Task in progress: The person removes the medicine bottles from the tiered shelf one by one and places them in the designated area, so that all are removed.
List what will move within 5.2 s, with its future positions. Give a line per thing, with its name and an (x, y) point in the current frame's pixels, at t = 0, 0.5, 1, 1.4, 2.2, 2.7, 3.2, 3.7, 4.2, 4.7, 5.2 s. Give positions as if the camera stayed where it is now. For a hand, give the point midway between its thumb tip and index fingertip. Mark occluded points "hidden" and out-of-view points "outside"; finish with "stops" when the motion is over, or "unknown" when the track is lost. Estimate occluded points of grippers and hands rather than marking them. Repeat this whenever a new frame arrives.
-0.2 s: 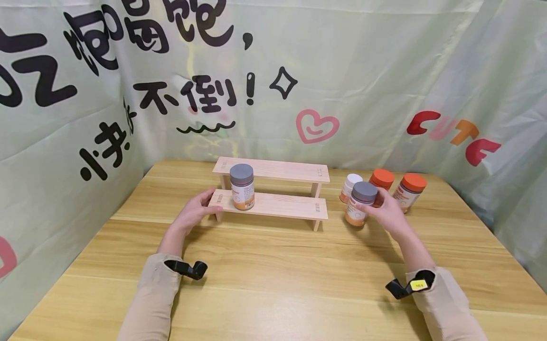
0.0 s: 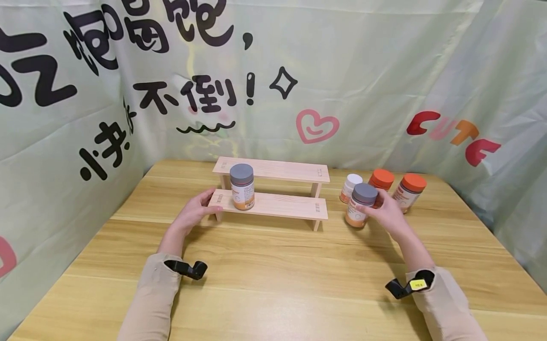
right hand: (369, 198) (368, 200) (369, 201) (375, 194) (362, 175) (322, 175) (284, 176) (261, 176) (247, 178) (245, 177) (249, 180)

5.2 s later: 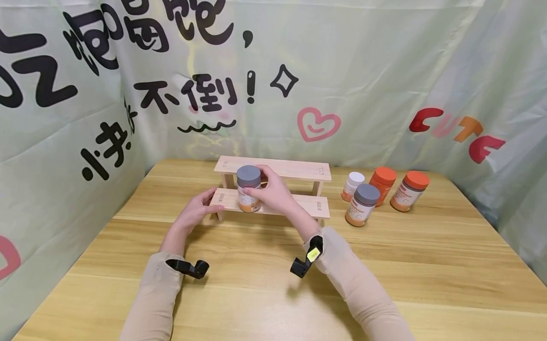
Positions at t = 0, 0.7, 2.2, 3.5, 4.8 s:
gray-capped medicine bottle: (250, 189) (275, 186) (357, 166) (404, 188) (393, 211)
right hand: (251, 179) (278, 175) (366, 153) (416, 177) (404, 202)

